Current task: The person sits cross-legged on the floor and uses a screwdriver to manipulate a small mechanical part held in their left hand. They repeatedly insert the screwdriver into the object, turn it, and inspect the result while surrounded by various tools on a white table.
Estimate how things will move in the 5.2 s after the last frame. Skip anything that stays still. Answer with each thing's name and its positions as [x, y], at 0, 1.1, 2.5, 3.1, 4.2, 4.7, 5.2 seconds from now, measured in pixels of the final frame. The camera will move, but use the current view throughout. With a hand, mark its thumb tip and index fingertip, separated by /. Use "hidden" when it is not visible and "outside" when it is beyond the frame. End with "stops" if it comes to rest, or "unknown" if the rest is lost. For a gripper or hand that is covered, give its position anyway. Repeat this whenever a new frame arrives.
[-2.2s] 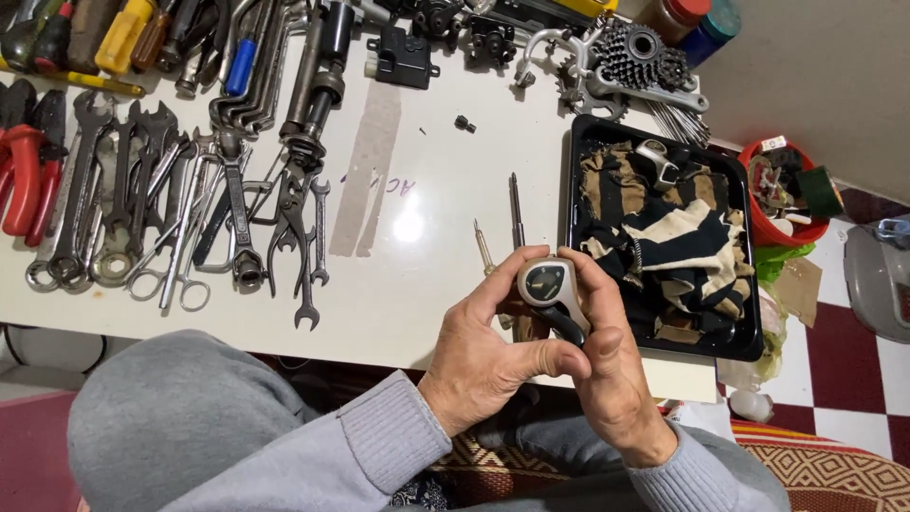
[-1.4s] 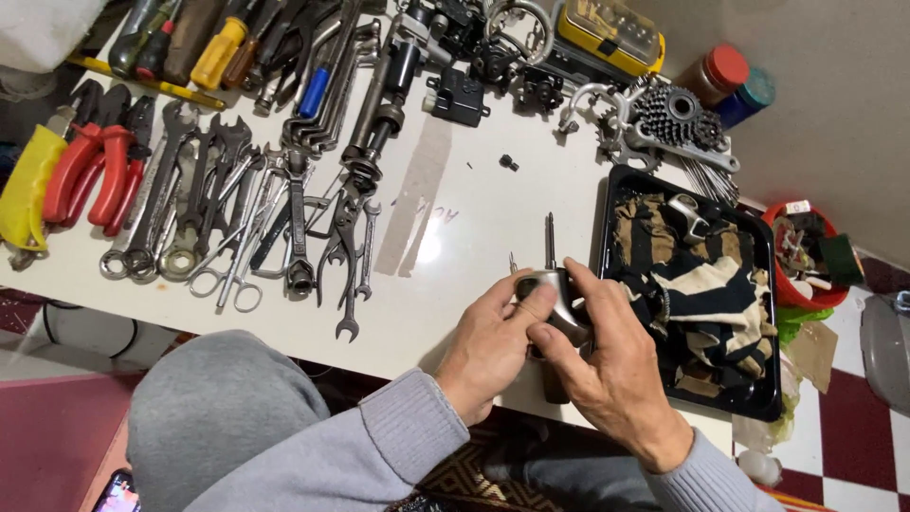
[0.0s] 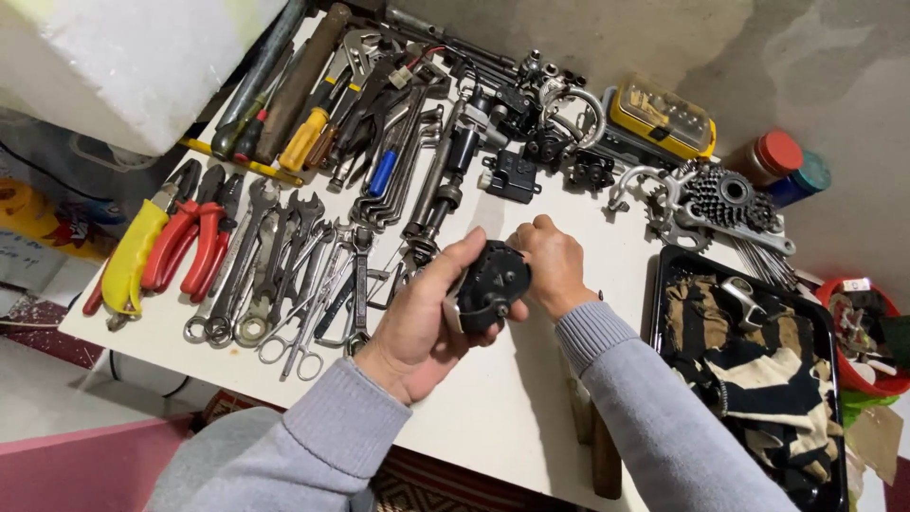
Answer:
black and silver bicycle gear shifter: [488, 286] [512, 295] [517, 307] [520, 309] [516, 304] [520, 309] [516, 313]
left hand: [478, 234]/[521, 262] [505, 243]/[526, 261] [521, 250]/[525, 293] [528, 253]/[534, 278] [529, 268]/[522, 249] [537, 276]/[528, 255] [515, 274]/[516, 264]
right hand: [512, 250]/[514, 253] [557, 251]/[547, 246] [557, 266]/[549, 262] [557, 270]/[557, 266] [557, 262]/[536, 286] [559, 280]/[556, 282] [569, 281]/[553, 289]

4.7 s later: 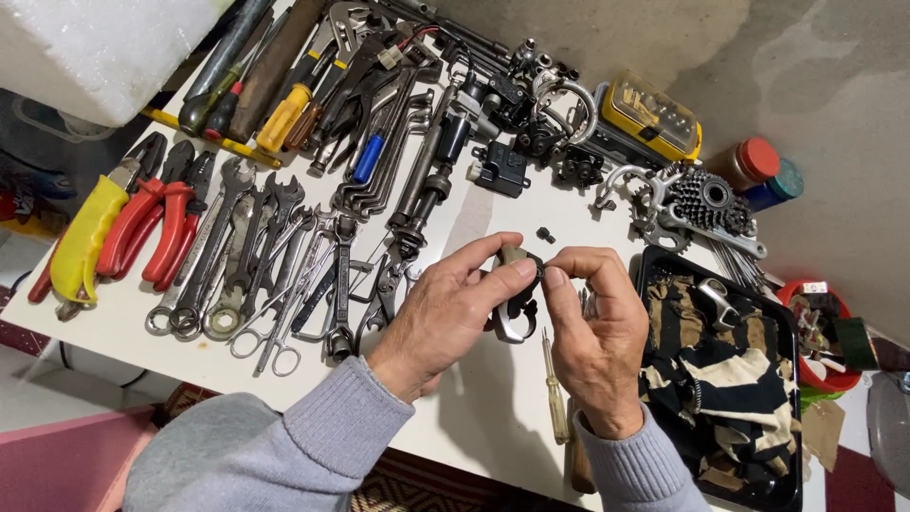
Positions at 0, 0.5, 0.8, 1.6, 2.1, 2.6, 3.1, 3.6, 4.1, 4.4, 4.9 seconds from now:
black and silver bicycle gear shifter: [515, 296] [510, 300] [512, 313] [540, 331] [555, 348] stops
thin screwdriver with clear yellowish handle: [553, 387] [553, 387] [552, 384] [694, 385] [685, 396] [689, 403] [686, 402] [677, 399] stops
left hand: [537, 262]/[523, 241] [513, 260]/[510, 250] [537, 260]/[533, 265] [544, 274]/[568, 288] [567, 311]/[573, 297] [574, 317]/[579, 305] [578, 322]/[577, 310] [588, 325]/[582, 308] stops
right hand: [555, 267]/[551, 269] [564, 269]/[547, 276] [559, 395]/[562, 383] [702, 396]/[698, 361] [678, 414]/[684, 397] [681, 416]/[687, 402] [674, 414]/[682, 404] [676, 402]/[675, 386] [680, 394]/[677, 386] [670, 403]/[685, 394] [672, 401]/[682, 396]

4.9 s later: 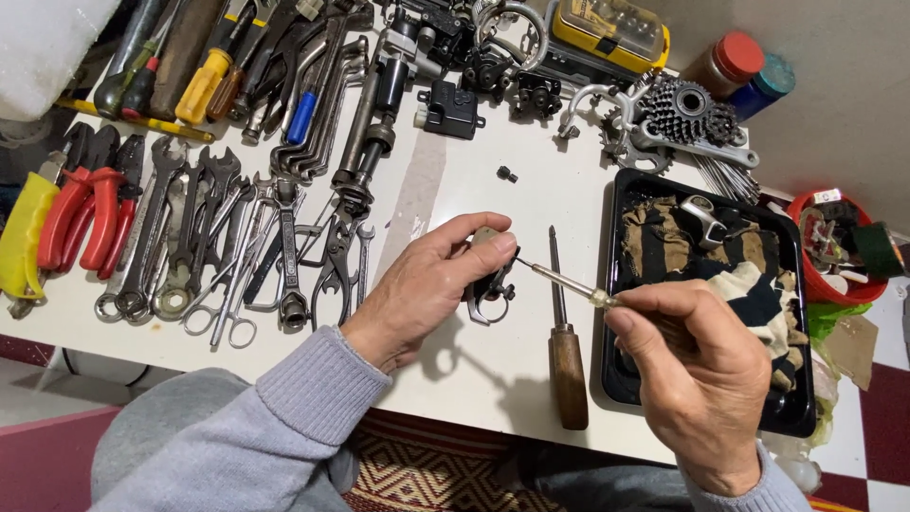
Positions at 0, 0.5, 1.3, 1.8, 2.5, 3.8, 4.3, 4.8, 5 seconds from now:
black and silver bicycle gear shifter: [489, 277] [490, 278] [500, 280] [501, 273] [515, 273] stops
thin screwdriver with clear yellowish handle: [600, 297] [601, 299] [599, 310] [589, 317] [604, 326] [592, 335] [594, 334] stops
left hand: [509, 241]/[515, 228] [510, 245]/[516, 229] [512, 247]/[517, 213] [521, 260]/[522, 205] [533, 275]/[523, 231] [535, 289]/[532, 245] [535, 293]/[529, 246] [537, 297]/[534, 244] [537, 309]/[533, 244]
right hand: [615, 309]/[625, 303] [625, 303]/[621, 301] [592, 321]/[607, 307] [596, 333]/[593, 312] [593, 341]/[606, 324] [604, 339]/[582, 350] [606, 335]/[595, 359] [605, 346]/[602, 362] [608, 342]/[607, 348]

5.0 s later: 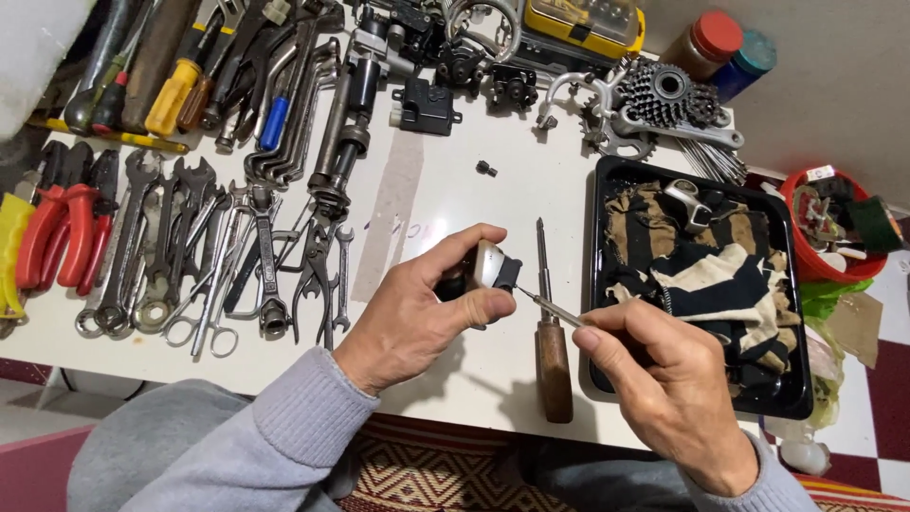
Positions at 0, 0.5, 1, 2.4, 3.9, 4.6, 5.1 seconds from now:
black and silver bicycle gear shifter: [491, 270] [494, 273] [517, 301] [542, 297] [497, 286] stops
thin screwdriver with clear yellowish handle: [576, 321] [580, 326] [612, 303] [609, 274] [579, 331] [572, 331] [573, 341]
left hand: [507, 302]/[506, 236] [511, 307]/[513, 229] [532, 324]/[541, 258] [530, 330]/[535, 251] [511, 307]/[497, 243] [507, 309]/[494, 246] [506, 309]/[490, 246]
right hand: [585, 332]/[585, 338] [585, 333]/[579, 337] [571, 326]/[566, 279] [577, 290]/[547, 265] [583, 346]/[581, 315] [577, 351]/[580, 322] [580, 355]/[575, 337]

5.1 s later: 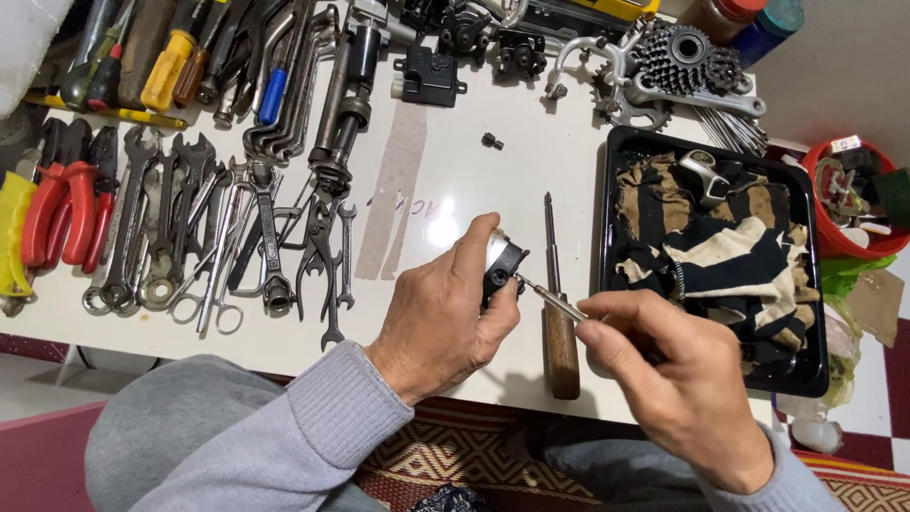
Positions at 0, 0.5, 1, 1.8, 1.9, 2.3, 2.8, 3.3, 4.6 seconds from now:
thin screwdriver with clear yellowish handle: [580, 316] [579, 328] [571, 323] [565, 321] [565, 323] [563, 318] [567, 325] [561, 320] [566, 328]
left hand: [511, 283]/[494, 218] [512, 285]/[499, 224] [506, 285]/[490, 225] [509, 292]/[495, 241] [506, 291]/[491, 237] stops
right hand: [587, 330]/[582, 312] [574, 345]/[587, 344] [578, 324]/[553, 317] [573, 333]/[573, 320] [575, 325]/[566, 323] [562, 337]/[567, 316] [555, 349]/[569, 327] [570, 331]/[556, 338] [559, 343]/[565, 336]

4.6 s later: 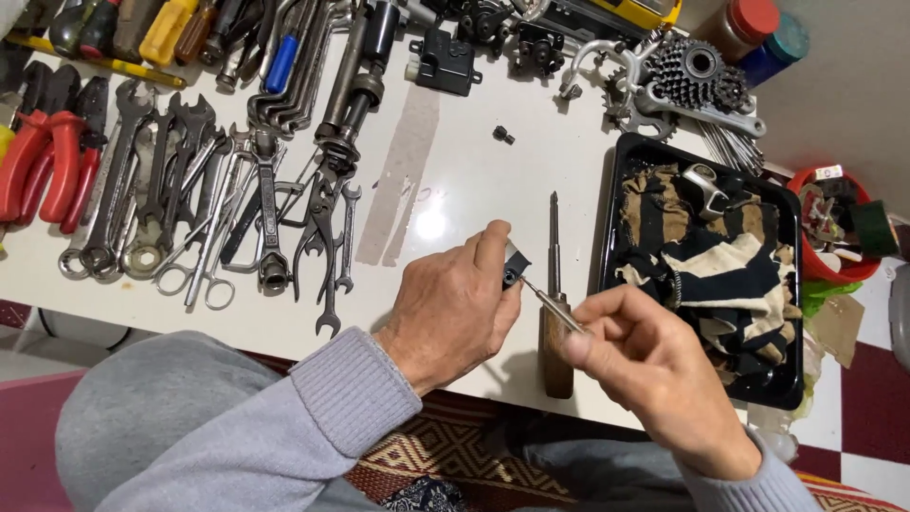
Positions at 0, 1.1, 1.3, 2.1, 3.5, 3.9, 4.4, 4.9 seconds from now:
right hand: [568, 340]/[573, 334] [575, 312]/[578, 334] [562, 338]/[574, 330] [568, 335]/[566, 335] [572, 328]/[572, 318] [561, 336]/[570, 328] [566, 327]/[563, 315] [561, 338]/[569, 327]

